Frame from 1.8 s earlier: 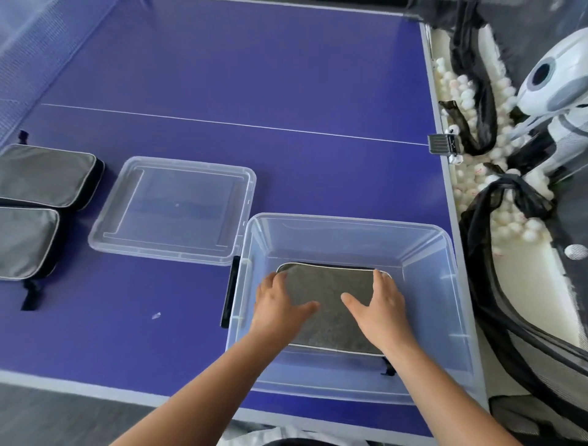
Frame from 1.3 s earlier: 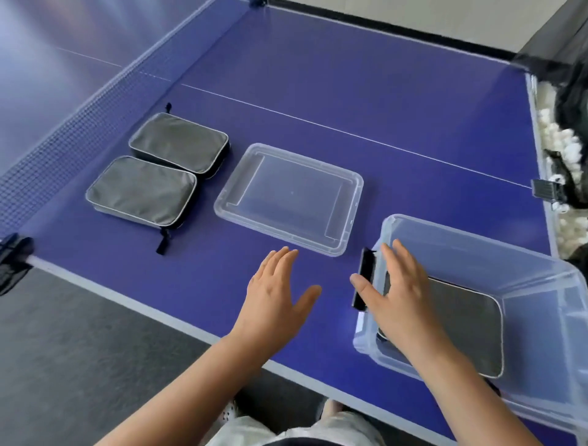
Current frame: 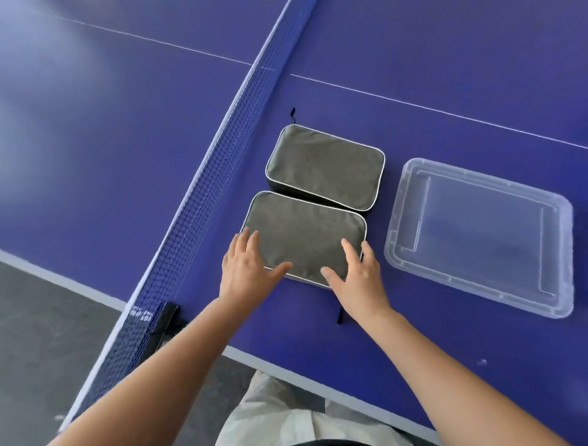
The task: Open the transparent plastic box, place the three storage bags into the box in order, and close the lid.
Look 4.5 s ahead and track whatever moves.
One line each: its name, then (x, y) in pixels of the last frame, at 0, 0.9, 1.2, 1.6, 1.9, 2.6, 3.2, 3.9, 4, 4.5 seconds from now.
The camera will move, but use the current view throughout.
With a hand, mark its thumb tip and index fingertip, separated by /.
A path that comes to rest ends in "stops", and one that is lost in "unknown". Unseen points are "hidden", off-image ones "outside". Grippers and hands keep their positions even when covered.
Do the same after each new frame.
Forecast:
gray zippered storage bag: (303, 237) (309, 251) (347, 291) (488, 414) outside outside outside outside outside outside
left hand: (288, 260)/(252, 228) (286, 250)/(255, 219) (327, 293)/(295, 245) outside/(439, 351) outside outside outside outside outside outside
right hand: (324, 267)/(344, 238) (312, 259)/(353, 236) (358, 314)/(412, 292) outside outside outside outside outside outside outside

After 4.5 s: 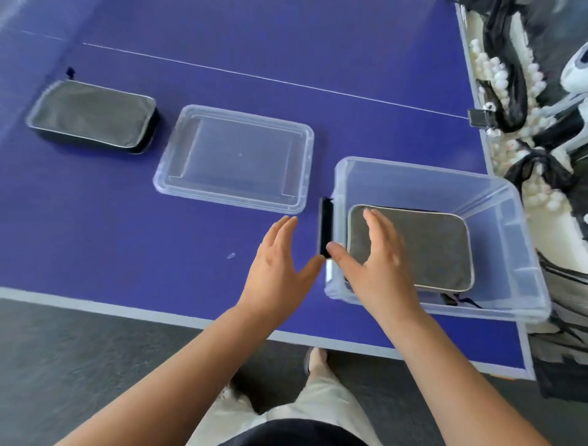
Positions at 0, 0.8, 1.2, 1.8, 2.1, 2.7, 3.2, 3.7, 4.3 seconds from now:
gray zippered storage bag: (92, 115) (92, 115) (92, 115) (103, 120) (96, 133) (141, 230) (277, 305) (417, 270) (428, 237)
left hand: (321, 253)/(293, 213) (29, 182)/(15, 165) (37, 122)/(17, 109) (60, 107)/(49, 101) (51, 115)/(40, 101) (91, 217)/(85, 174) (239, 295)/(233, 230) (396, 272)/(361, 220) (417, 241)/(370, 215)
right hand: (332, 246)/(368, 210) (80, 176)/(111, 150) (85, 126)/(118, 115) (91, 116)/(131, 105) (83, 133)/(128, 123) (130, 245)/(193, 229) (283, 341)/(354, 327) (442, 301)/(499, 274) (456, 246)/(479, 219)

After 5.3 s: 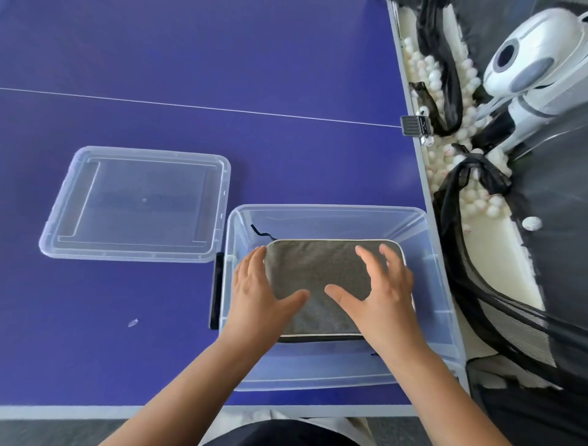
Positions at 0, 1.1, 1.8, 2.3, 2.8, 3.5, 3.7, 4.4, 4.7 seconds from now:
transparent plastic lid: (141, 202) (144, 202) (131, 222) (86, 228) (173, 243) (332, 283) (333, 288) (339, 289) (339, 288)
left hand: (305, 287)/(264, 240) (100, 211)/(51, 195) (79, 229)/(31, 223) (4, 245)/outside (87, 266)/(24, 238) (275, 310)/(205, 275) (276, 313)/(209, 277) (280, 317)/(217, 282) (280, 314)/(218, 280)
right hand: (328, 288)/(356, 248) (175, 221)/(210, 205) (160, 235)/(215, 207) (133, 248)/(210, 211) (225, 285)/(300, 239) (395, 319)/(452, 271) (393, 321)/(447, 277) (399, 319)/(451, 277) (396, 317)/(448, 277)

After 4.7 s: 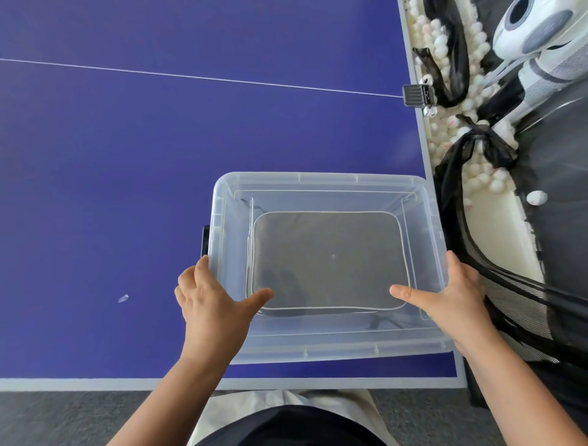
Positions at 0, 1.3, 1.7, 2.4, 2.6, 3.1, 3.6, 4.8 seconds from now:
left hand: (270, 287)/(205, 253) (234, 271)/(206, 256) (243, 276)/(202, 242) (244, 280)/(204, 244) (243, 278)/(204, 243) (245, 281)/(207, 249) (242, 281)/(216, 254) (439, 272)/(434, 236)
right hand: (391, 290)/(448, 249) (239, 262)/(239, 235) (240, 262)/(240, 233) (243, 257)/(240, 235) (242, 255)/(240, 235) (244, 258)/(241, 236) (245, 257)/(241, 233) (440, 261)/(457, 244)

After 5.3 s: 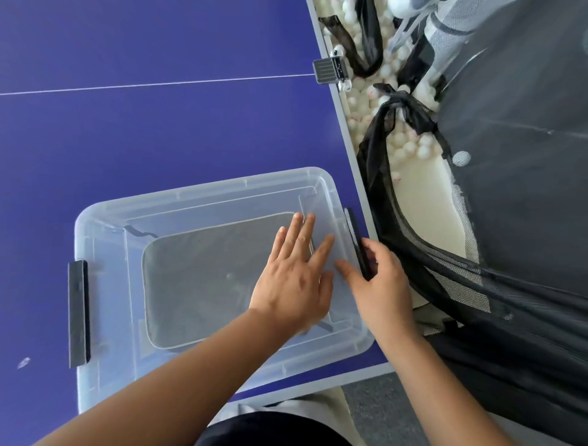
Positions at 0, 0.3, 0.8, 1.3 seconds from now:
right hand: (339, 260)/(362, 237) (340, 262)/(364, 240) (333, 267)/(353, 243) (324, 265)/(349, 236)

